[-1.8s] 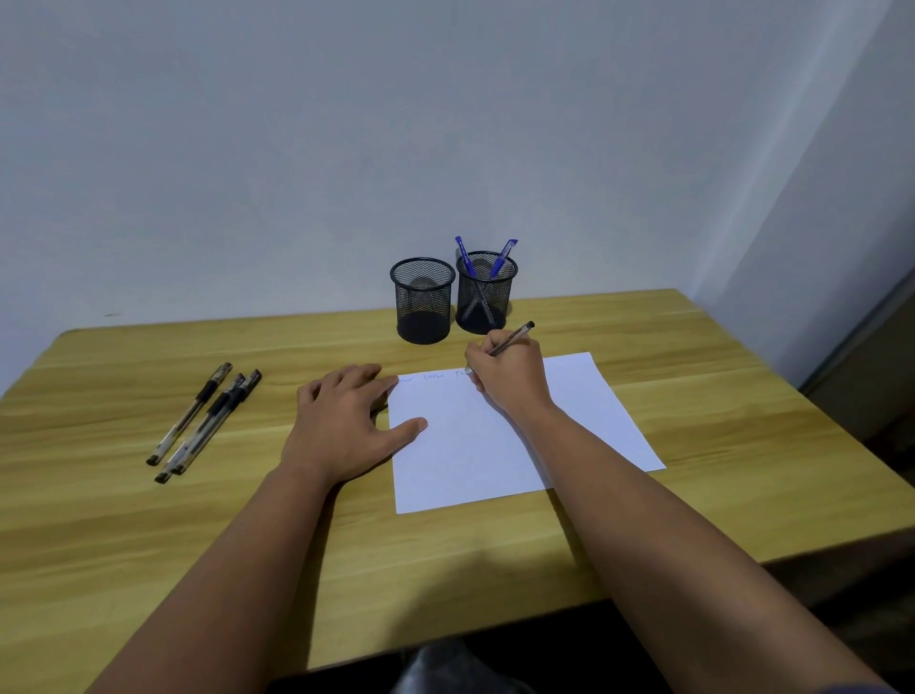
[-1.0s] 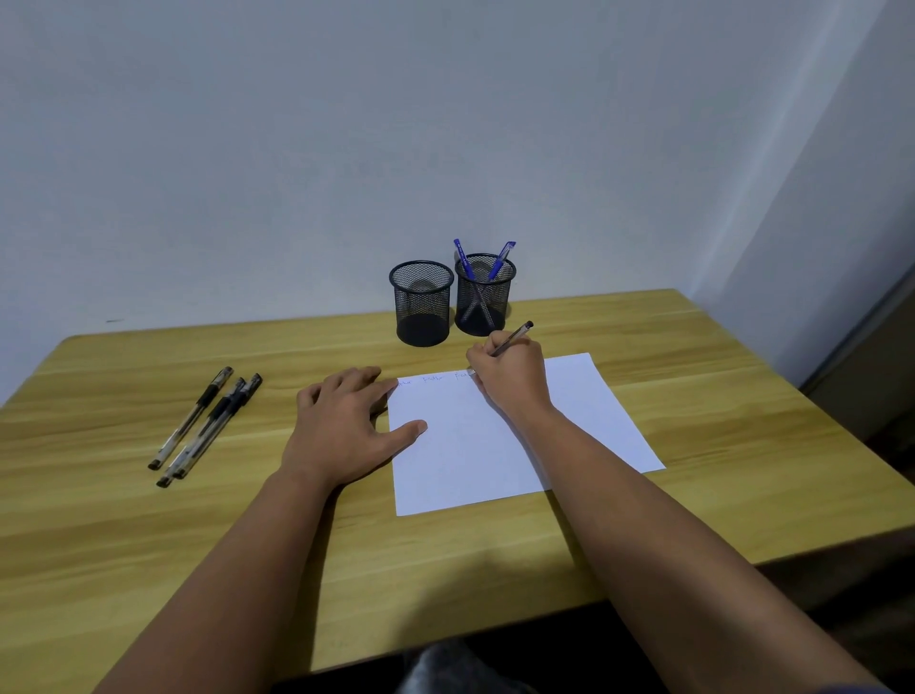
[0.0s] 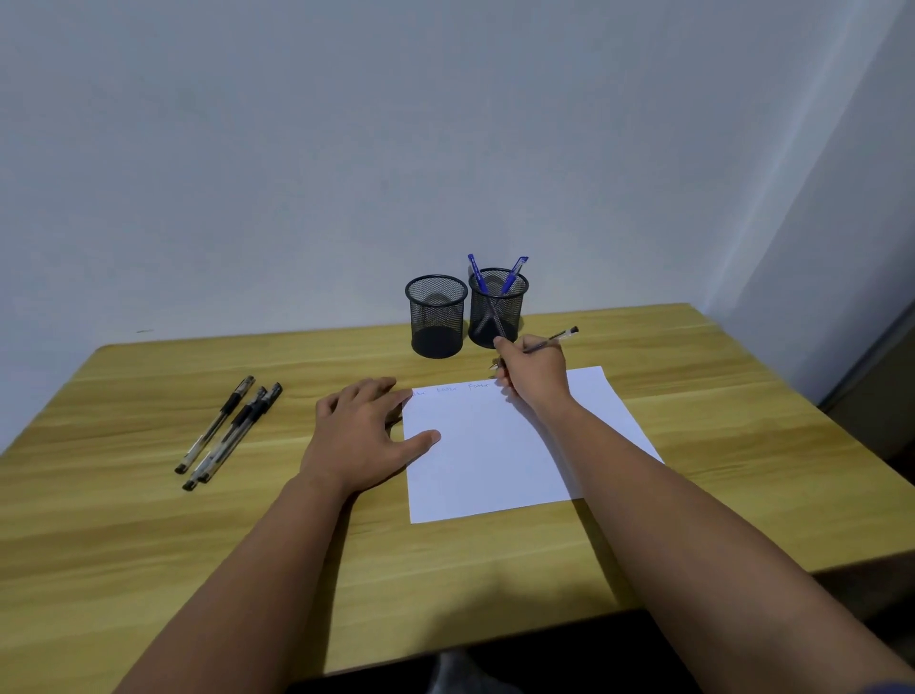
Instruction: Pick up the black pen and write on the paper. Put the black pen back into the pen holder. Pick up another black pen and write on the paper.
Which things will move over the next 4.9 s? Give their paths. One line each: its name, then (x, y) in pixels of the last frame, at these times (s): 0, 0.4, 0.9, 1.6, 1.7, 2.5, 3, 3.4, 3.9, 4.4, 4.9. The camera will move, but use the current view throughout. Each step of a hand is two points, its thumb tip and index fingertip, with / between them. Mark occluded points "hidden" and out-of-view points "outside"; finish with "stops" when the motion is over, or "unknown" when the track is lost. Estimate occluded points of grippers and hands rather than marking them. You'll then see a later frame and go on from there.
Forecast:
black gel pen: (536, 346) (535, 340) (484, 387) (476, 374) (479, 380) (488, 315) (439, 247) (429, 297) stops
black gel pen: (242, 432) (242, 432) (242, 432) (242, 432) (242, 432) (242, 432) (242, 432) (242, 432) (242, 432) (245, 437) (338, 372)
left hand: (434, 432)/(412, 388) (384, 425)/(374, 407) (389, 412)/(397, 411) (404, 338)/(409, 327) (408, 334)/(414, 326) (421, 306)/(412, 293) (458, 317)/(417, 295) (454, 317)/(411, 298) (262, 358)/(257, 345) (240, 413)/(243, 405) (214, 377)/(221, 374)
right hand: (501, 341)/(514, 361) (498, 326)/(500, 348) (466, 382)/(459, 393) (485, 375)/(469, 369) (480, 387)/(471, 381) (486, 318)/(485, 322) (439, 260)/(443, 257) (436, 275)/(439, 262) (320, 336)/(315, 339) (268, 405)/(248, 408) (364, 376)/(355, 366)

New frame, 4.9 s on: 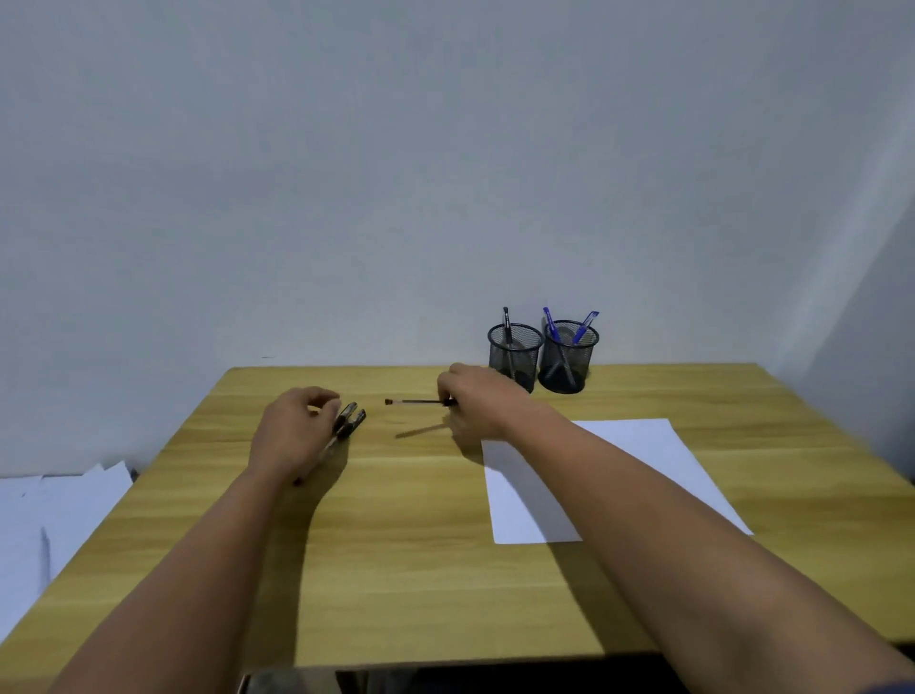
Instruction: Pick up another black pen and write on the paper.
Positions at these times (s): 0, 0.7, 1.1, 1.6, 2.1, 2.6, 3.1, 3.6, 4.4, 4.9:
black gel pen: (432, 402) (569, 362) (620, 373) (635, 394) (616, 394) (613, 406) stops
left hand: (334, 398)/(337, 396) (533, 396)/(515, 428) (524, 433)/(502, 476) (454, 438)/(439, 431) (509, 466)/(486, 425) stops
right hand: (453, 407)/(445, 398) (534, 365)/(532, 384) (592, 367)/(595, 374) (609, 388)/(610, 403) (584, 385)/(591, 404) (585, 403)/(597, 420) (573, 403)/(586, 424) (579, 402)/(591, 427) (582, 403)/(595, 427) (588, 410)/(599, 429)

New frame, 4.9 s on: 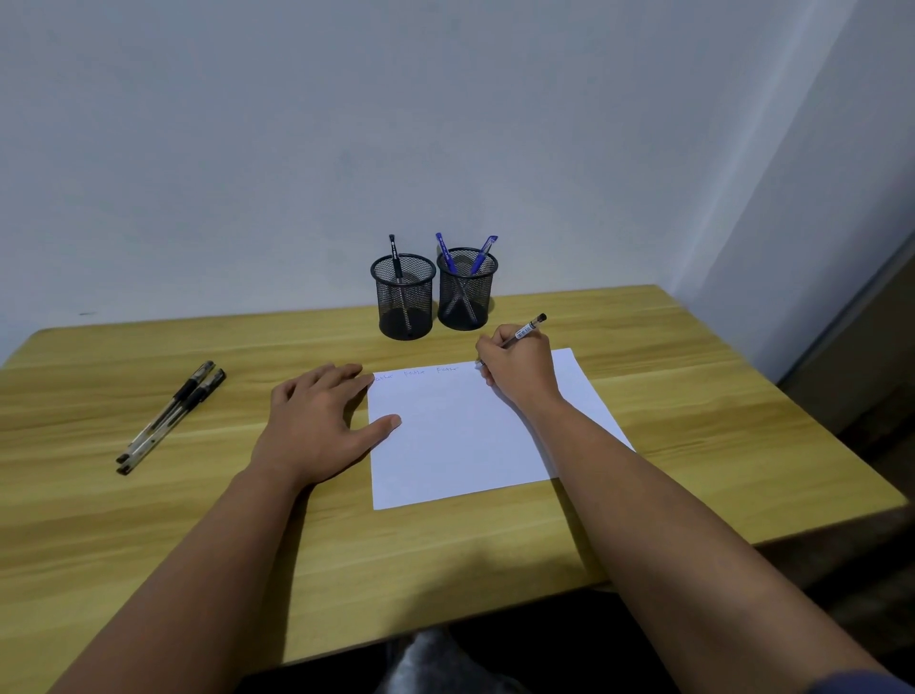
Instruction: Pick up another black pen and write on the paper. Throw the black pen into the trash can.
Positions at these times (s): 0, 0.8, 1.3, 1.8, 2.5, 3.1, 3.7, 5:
black gel pen: (512, 339) (514, 337) (516, 337) (528, 332) (504, 318) (431, 357) (460, 345) outside
left hand: (392, 418)/(371, 374) (392, 418)/(371, 375) (391, 417)/(371, 372) (393, 417)/(372, 374) (322, 400)/(306, 376) (324, 376)/(335, 367) (381, 346)/(380, 338) (805, 451)/(765, 413)
right hand: (486, 347)/(498, 367) (488, 346)/(500, 364) (494, 343)/(508, 360) (508, 337)/(519, 353) (457, 303)/(473, 332) (418, 352)/(415, 357) (446, 344)/(456, 343) outside

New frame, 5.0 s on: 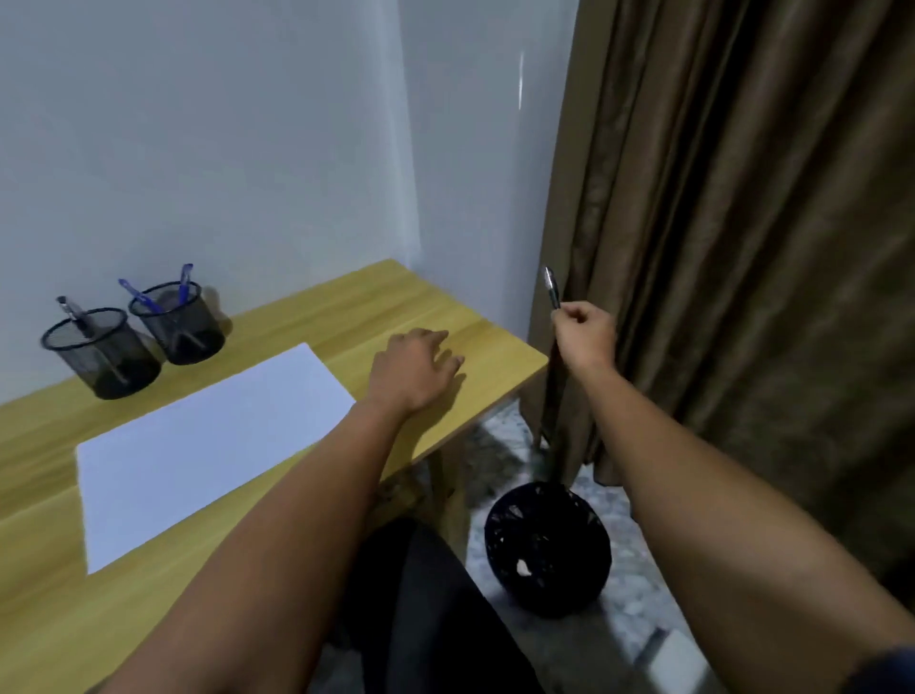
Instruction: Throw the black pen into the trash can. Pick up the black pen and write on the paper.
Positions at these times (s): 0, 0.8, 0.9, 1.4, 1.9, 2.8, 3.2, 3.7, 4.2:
black gel pen: outside outside outside outside outside outside outside (105, 349) (138, 338)
left hand: (462, 355)/(446, 336) (495, 359)/(477, 343) (495, 358)/(476, 343) (442, 346)/(420, 330) (12, 441)/(6, 423) outside outside (66, 406)/(74, 422) (113, 371)/(143, 404)
right hand: (556, 321)/(549, 320) (579, 468)/(588, 472) (576, 455)/(583, 463) (534, 321)/(528, 331) (173, 379)/(170, 391) outside (57, 441)/(52, 440) (99, 367)/(104, 369) (149, 327)/(143, 351)

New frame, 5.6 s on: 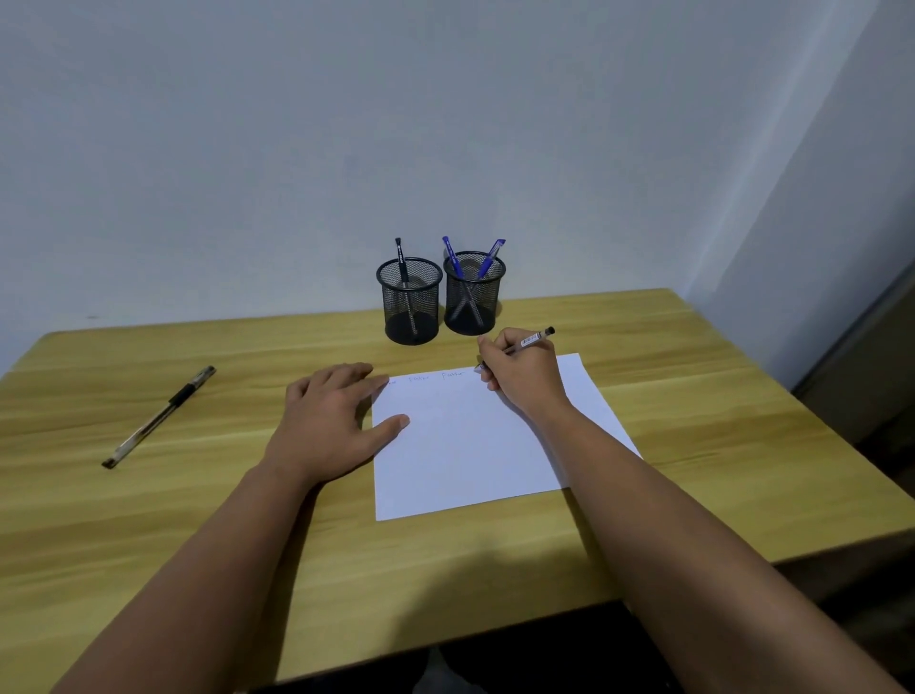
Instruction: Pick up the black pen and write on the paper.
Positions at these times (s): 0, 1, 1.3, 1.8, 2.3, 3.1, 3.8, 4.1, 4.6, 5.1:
black gel pen: (515, 349) (513, 349) (522, 346) (520, 346) (515, 347) (542, 337) (526, 345) (526, 343) (530, 342) (552, 336)
right hand: (484, 344)/(497, 370) (484, 346)/(495, 372) (491, 334)/(505, 367) (486, 347)/(506, 371) (483, 349)/(497, 372) (505, 323)/(516, 359) (495, 342)/(505, 369) (500, 349)/(510, 371) (505, 344)/(514, 370) (524, 337)/(523, 350)

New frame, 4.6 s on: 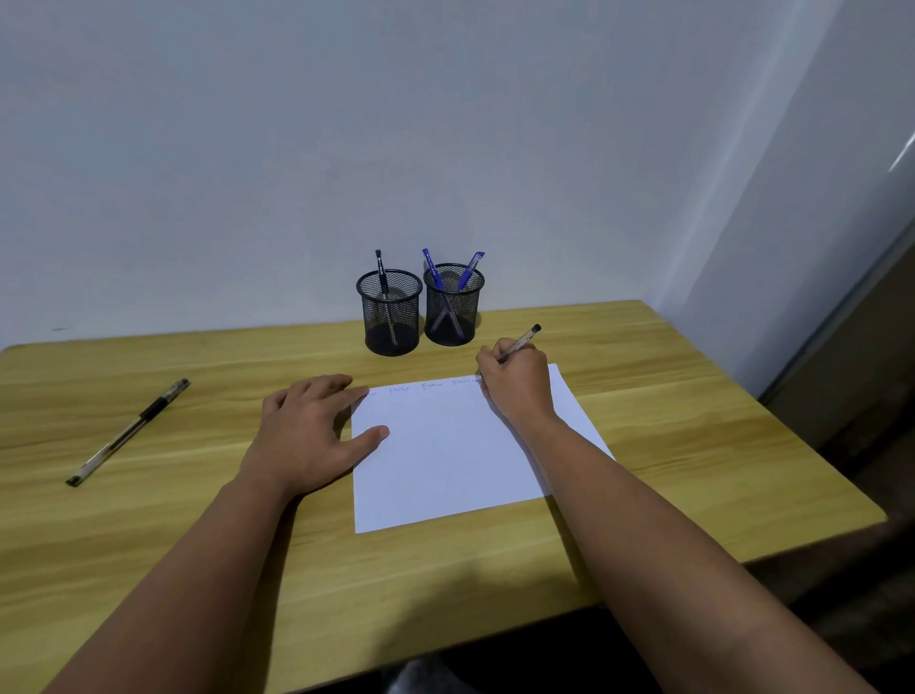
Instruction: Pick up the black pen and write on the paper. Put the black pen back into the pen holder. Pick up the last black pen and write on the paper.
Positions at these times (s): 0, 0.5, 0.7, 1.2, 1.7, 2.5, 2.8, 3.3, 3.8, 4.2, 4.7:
black gel pen: (509, 352) (530, 346) (523, 347) (527, 332) (465, 343) (446, 340) (419, 370) (431, 320) (395, 239) (378, 299) (378, 299)
left hand: (380, 429)/(367, 389) (382, 431)/(368, 391) (352, 408)/(338, 381) (315, 416)/(311, 414) (333, 378)/(349, 371) (350, 334)/(348, 321) (346, 319)/(355, 310) (349, 295)/(360, 290) (406, 313)/(368, 289) (359, 319)/(329, 295) (137, 430)/(116, 417)
right hand: (485, 355)/(494, 380) (503, 347)/(503, 360) (494, 341)/(503, 364) (490, 313)/(492, 340) (447, 332)/(437, 340) (442, 327)/(437, 333) (419, 381)/(415, 377) (426, 328)/(427, 331) (393, 245)/(399, 248) (374, 267)/(376, 260) (193, 379)/(175, 367)

